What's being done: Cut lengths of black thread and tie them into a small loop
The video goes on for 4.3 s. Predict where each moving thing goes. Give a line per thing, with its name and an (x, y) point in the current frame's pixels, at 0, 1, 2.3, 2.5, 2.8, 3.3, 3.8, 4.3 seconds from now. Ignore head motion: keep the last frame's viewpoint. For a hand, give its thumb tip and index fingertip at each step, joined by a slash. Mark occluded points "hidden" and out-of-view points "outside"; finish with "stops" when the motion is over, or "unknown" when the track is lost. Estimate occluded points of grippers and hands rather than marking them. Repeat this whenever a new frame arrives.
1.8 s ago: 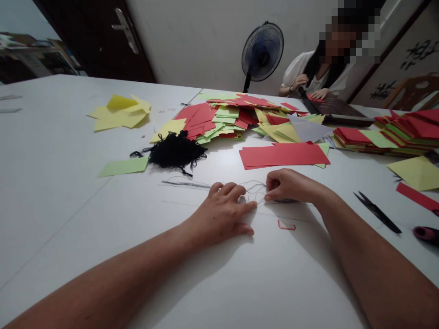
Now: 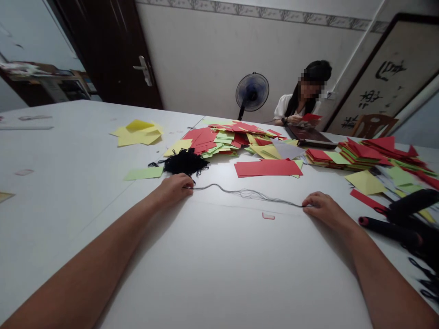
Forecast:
long black thread strands: (246, 192) (241, 199) (255, 202) (256, 199) (250, 199) (259, 196) (263, 199) (277, 188)
left hand: (191, 191)/(192, 188) (173, 187)/(173, 192) (249, 202)/(253, 205) (249, 201)/(254, 203) (243, 200)/(245, 206) (252, 196)/(252, 203) (261, 197)/(259, 203) (279, 194)/(270, 199)
right hand: (304, 207)/(303, 208) (306, 203)/(307, 208) (313, 194)/(317, 199) (314, 196)/(317, 200) (309, 203)/(308, 203) (260, 203)/(254, 190) (263, 200)/(269, 210) (281, 184)/(281, 193)

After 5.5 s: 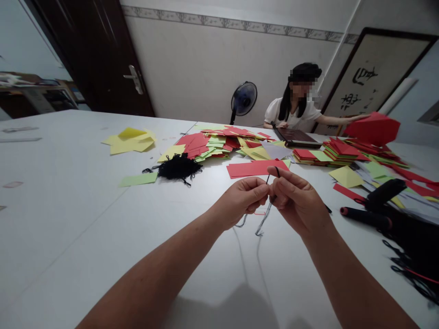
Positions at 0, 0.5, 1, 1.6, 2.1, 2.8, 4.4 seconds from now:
long black thread strands: (270, 175) (273, 172) (278, 170) (283, 169) (284, 170) (297, 165) hidden
left hand: (277, 184)/(265, 195) (273, 184)/(268, 195) (274, 190)/(272, 203) (272, 191)/(269, 204) (264, 187)/(267, 195) (210, 201)/(205, 205) unknown
right hand: (277, 178)/(269, 170) (279, 175)/(273, 166) (282, 173)/(278, 164) (288, 169)/(286, 162) (290, 172)/(286, 169) (303, 167)/(297, 170) (283, 226)/(281, 226)

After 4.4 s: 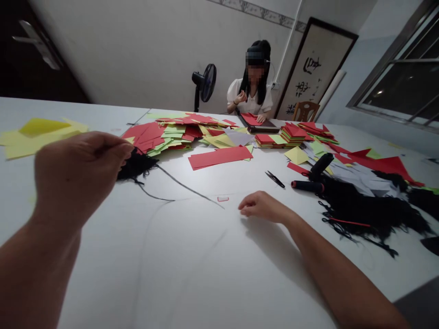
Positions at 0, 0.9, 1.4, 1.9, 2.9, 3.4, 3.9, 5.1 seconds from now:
long black thread strands: hidden (159, 164) (159, 164) (159, 164) (163, 166) (161, 165) (167, 167) (180, 139)
small black knotted thread loop: hidden (329, 210) (292, 183) (287, 180) (288, 182) (283, 182) (303, 211) hidden
thin red strip: (350, 222) (310, 210) (290, 204) (284, 213) stops
right hand: (243, 209)/(242, 210) (319, 198)/(324, 199) (301, 179)/(306, 180) (296, 175)/(300, 176) (295, 177)/(298, 181) (290, 179)/(294, 181) unknown

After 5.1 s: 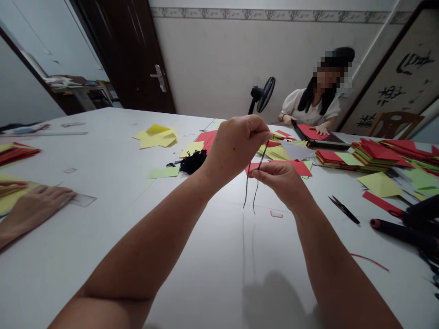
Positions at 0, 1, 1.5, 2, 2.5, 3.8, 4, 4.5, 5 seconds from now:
long black thread strands: (263, 151) (257, 140) (258, 146) (264, 161) (264, 158) (263, 164) (264, 164) (264, 164) (260, 171)
left hand: (263, 136)/(264, 145) (257, 114)/(259, 121) (255, 130)/(257, 137) (260, 146)/(263, 155) (266, 141)/(268, 146) (268, 137)/(267, 147) (265, 142)/(267, 151) (268, 142)/(269, 154) (269, 138)/(271, 151)

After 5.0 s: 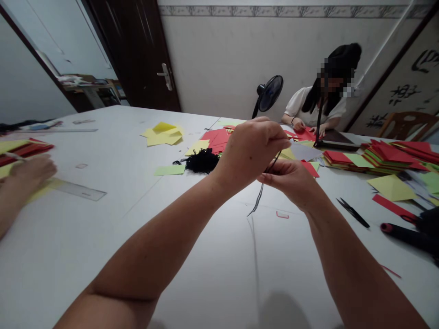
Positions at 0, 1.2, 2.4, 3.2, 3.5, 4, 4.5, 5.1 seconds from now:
long black thread strands: (269, 170) (266, 191) (263, 196) (265, 193) (267, 192) (268, 191) (270, 189) (268, 195)
left hand: (279, 137)/(280, 151) (246, 187)/(249, 180) (257, 197)/(259, 203) (260, 204)/(261, 210) (241, 190)/(244, 184) (209, 156)/(203, 158) (216, 154)/(215, 151) (275, 190)/(278, 198)

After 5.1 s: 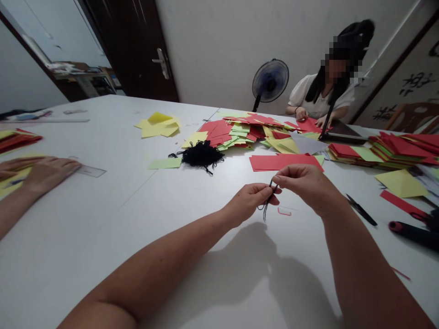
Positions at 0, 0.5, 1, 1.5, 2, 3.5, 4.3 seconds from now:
long black thread strands: (270, 192) (270, 190) (277, 185) (278, 183) (276, 184) (278, 195) (277, 200)
left hand: (278, 186)/(281, 195) (276, 193)/(276, 202) (206, 151)/(209, 147) (206, 151)/(207, 150) (203, 136)/(199, 137) (284, 191)/(282, 199) (286, 194)/(283, 202)
right hand: (271, 178)/(276, 183) (274, 178)/(280, 184) (280, 177)/(286, 184) (280, 175)/(286, 185) (278, 178)/(284, 186) (276, 185)/(281, 191) (274, 184)/(282, 191)

